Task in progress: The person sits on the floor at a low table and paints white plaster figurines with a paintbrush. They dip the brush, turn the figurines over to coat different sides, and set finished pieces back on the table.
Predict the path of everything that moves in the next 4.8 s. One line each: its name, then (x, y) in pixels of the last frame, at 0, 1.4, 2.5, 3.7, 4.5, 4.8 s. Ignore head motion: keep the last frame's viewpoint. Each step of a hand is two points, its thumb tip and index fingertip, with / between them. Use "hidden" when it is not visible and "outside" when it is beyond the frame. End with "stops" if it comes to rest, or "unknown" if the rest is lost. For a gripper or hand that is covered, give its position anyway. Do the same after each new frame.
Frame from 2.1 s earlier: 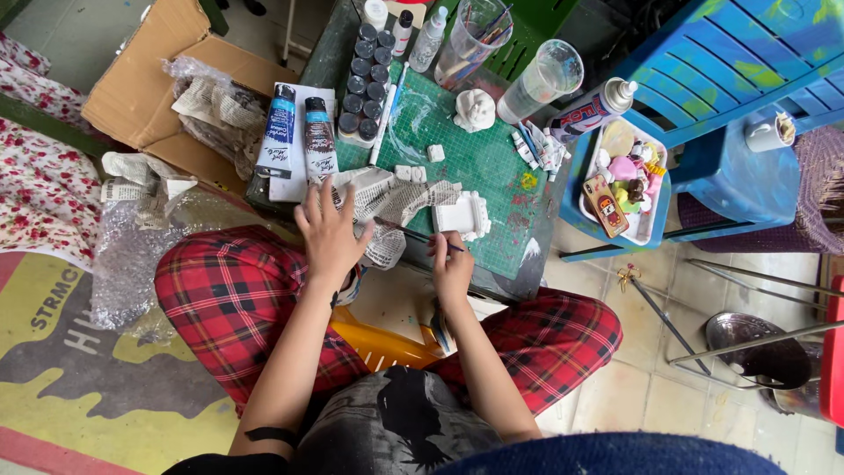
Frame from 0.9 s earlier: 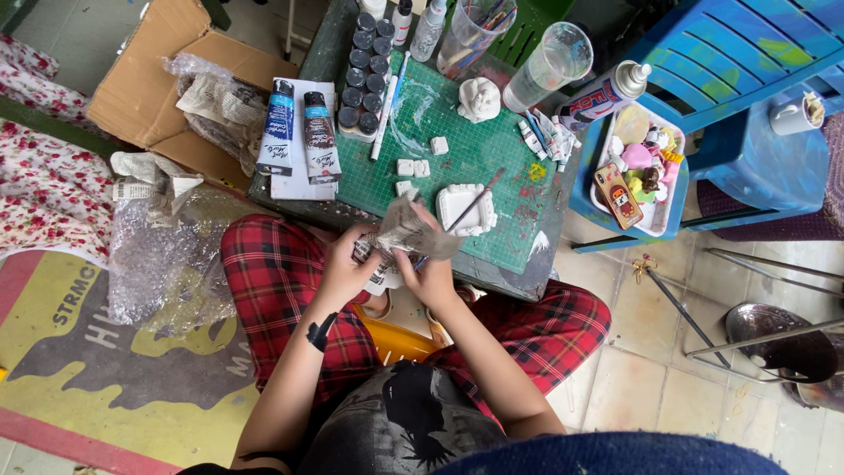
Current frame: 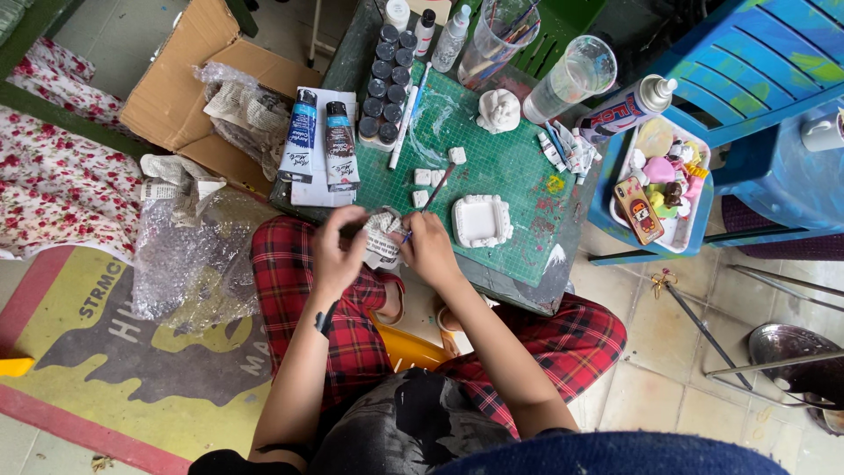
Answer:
blue-handled paintbrush: (430, 199) (416, 165) (352, 165) (279, 137) (555, 197) (572, 200)
crumpled newspaper sheet: (382, 239) (364, 213) (409, 208) stops
blue acrylic paint tube: (301, 135) (301, 135) (301, 135) hidden (356, 77) (434, 114)
white rectangular palette: (322, 149) (320, 154) (321, 155) (329, 146) (325, 169) (325, 169)
left hand: (367, 230)/(354, 209) (356, 211)/(313, 172) (234, 214)/(219, 207) (242, 228)/(245, 218) (348, 119)/(332, 82) (404, 114)/(405, 110)
right hand: (392, 237)/(409, 225) (365, 195)/(377, 169) (332, 183)/(345, 182) (283, 189)/(282, 186) (528, 226)/(516, 225) (542, 233)/(531, 231)

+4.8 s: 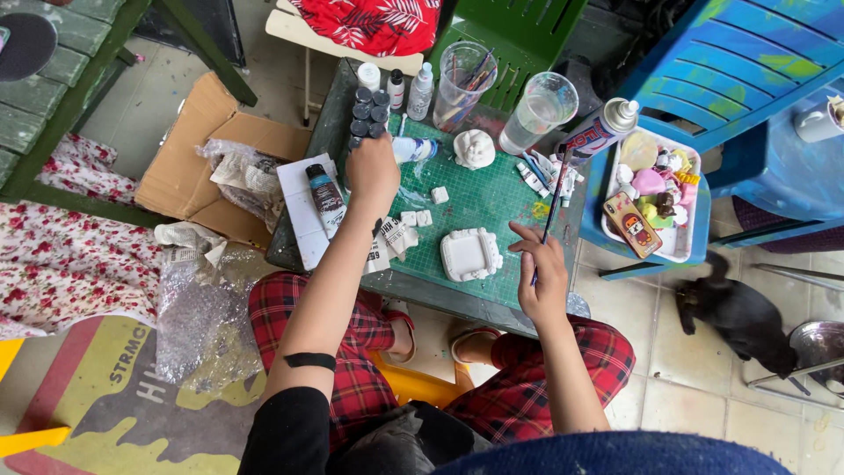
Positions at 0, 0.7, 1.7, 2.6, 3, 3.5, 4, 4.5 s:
blue-handled paintbrush: (550, 215) (572, 227) (537, 200) (557, 209) (556, 213) (542, 224) (535, 308) (515, 288)
blue acrylic paint tube: (410, 149) (418, 108) (459, 134) (457, 135) (420, 111) (403, 140) (403, 149) (403, 149)
dark brown acrylic paint tube: (327, 198) (327, 198) (322, 197) hidden hidden (421, 163) stops
white plaster dish figurine: (470, 255) (470, 255) (470, 255) (470, 255) (470, 255) (470, 255) (477, 260) (483, 277)
left hand: (386, 152)/(386, 148) (410, 84)/(407, 83) (344, 203)/(290, 180) (442, 155)/(445, 120) (429, 140)/(412, 128) (421, 160)/(391, 143) (469, 291)/(457, 247) (484, 312)/(453, 249)
right hand: (525, 251)/(515, 249) (544, 256)/(534, 254) (503, 231)/(503, 230) (521, 242)/(519, 242) (519, 246)/(517, 245) (552, 265)/(534, 246) (579, 315)/(558, 310) (521, 293)/(524, 292)

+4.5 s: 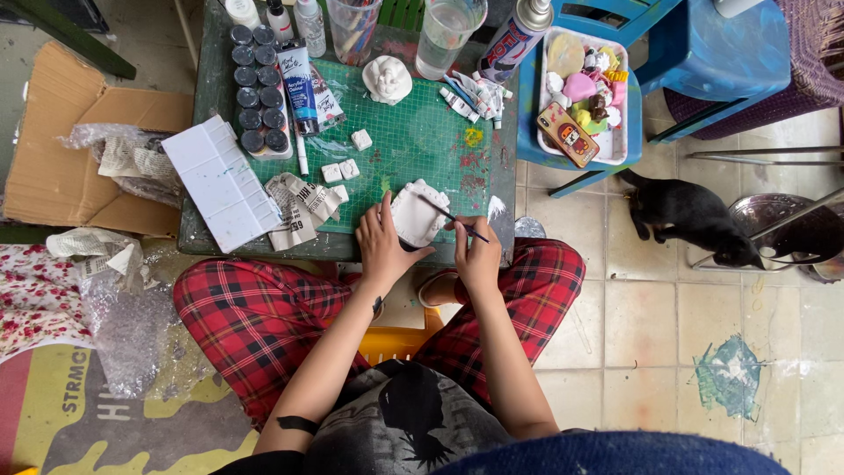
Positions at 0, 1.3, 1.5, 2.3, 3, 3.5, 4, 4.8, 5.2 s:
blue-handled paintbrush: (452, 218) (490, 262) (492, 259) (490, 267) (481, 323) (512, 247) (517, 284) (529, 226) (517, 266)
white plaster dish figurine: (418, 214) (408, 243) (404, 242) (395, 242) (374, 231) (384, 240) (387, 241) (406, 253) (406, 253)
left hand: (430, 249)/(384, 191) (420, 281)/(397, 215) (419, 282)/(394, 212) (346, 227)/(400, 208) (334, 239)/(361, 197) (338, 238)/(396, 202) (342, 244)/(387, 204) (404, 293)/(401, 206) (409, 294)/(400, 208)
right hand: (459, 221)/(462, 220) (500, 259)/(493, 259) (503, 257)/(495, 255) (514, 271)/(506, 267) (472, 311)/(462, 307) (537, 253)/(523, 247) (518, 278)/(502, 269) (550, 227)/(535, 221) (544, 256)/(524, 248)

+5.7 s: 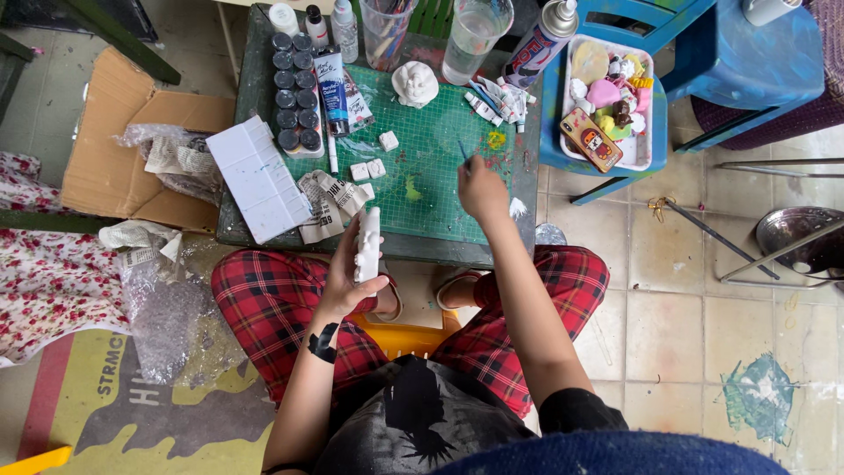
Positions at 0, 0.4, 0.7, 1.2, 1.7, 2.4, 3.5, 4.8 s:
blue-handled paintbrush: (466, 157) (431, 176) stops
white plaster dish figurine: (368, 244) (372, 249) (407, 247) (434, 262) (438, 272) (424, 267) (428, 269) (434, 265)
dark round sandpaper disc: (517, 211) (517, 211) (517, 211) (566, 238) (486, 239) (492, 270) (497, 280) (489, 278)
left hand: (385, 280)/(358, 213) (386, 283)/(365, 219) (419, 280)/(402, 218) (452, 301)/(428, 219) (445, 319)/(443, 229) (436, 309)/(425, 224) (437, 307)/(429, 226) (449, 306)/(433, 224)
right hand: (458, 163)/(469, 162) (528, 193)/(539, 176) (540, 235)/(557, 223) (552, 242)/(557, 227) (486, 250)/(463, 220) (470, 271)/(476, 242) (476, 268)/(472, 267) (476, 260)/(471, 262)

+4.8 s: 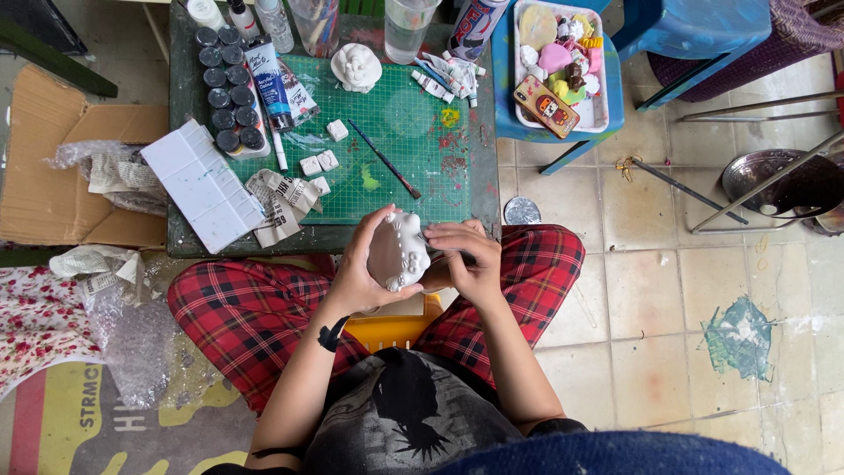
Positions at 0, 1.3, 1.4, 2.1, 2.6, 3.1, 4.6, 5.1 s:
white plaster dish figurine: (398, 249) (380, 223) (371, 217) (380, 233) (379, 236) (365, 223) (385, 242) (336, 238)
dark round sandpaper disc: (442, 255) (418, 252) (420, 247) (462, 232) (451, 250) (467, 236) (499, 197) (472, 187)
left hand: (420, 289)/(391, 208) (401, 260)/(367, 181) (400, 254)/(356, 175) (385, 251)/(380, 230) (379, 259)/(374, 214) (380, 252)/(352, 185) (380, 245)/(392, 230) (362, 262)/(326, 204)
right hand: (440, 240)/(435, 242) (431, 250)/(413, 252) (438, 248)/(419, 250) (448, 223)/(444, 220) (442, 245)/(441, 253) (455, 229)/(446, 232) (500, 178)/(508, 173) (396, 187)/(408, 172)

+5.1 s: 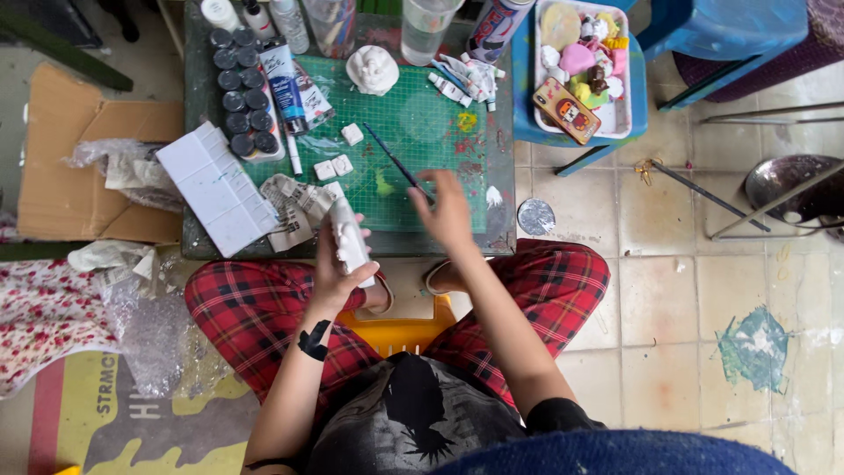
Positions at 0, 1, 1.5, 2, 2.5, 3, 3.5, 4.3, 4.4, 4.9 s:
blue-handled paintbrush: (398, 164) (431, 167) (475, 230) (476, 213) (490, 205) (467, 195) (476, 204) (447, 242) (446, 259) (448, 243)
white plaster dish figurine: (350, 243) (333, 236) (357, 242) (365, 248) (375, 246) (374, 245) (372, 245) (365, 239) (361, 233) (345, 218)
left hand: (375, 267)/(340, 207) (363, 260)/(305, 200) (384, 279)/(346, 197) (386, 285)/(354, 204) (371, 266)/(372, 219) (370, 267)/(374, 223) (388, 289)/(373, 204) (346, 271)/(377, 210) (340, 264)/(371, 203) (297, 220)/(355, 190)
right hand: (411, 191)/(423, 176) (432, 165)/(435, 158) (465, 225)/(466, 220) (468, 212)/(472, 215) (476, 198)/(474, 205) (464, 195)/(463, 199) (464, 201)/(458, 203) (438, 234)/(428, 235) (433, 248)/(422, 256) (435, 230)/(429, 235)

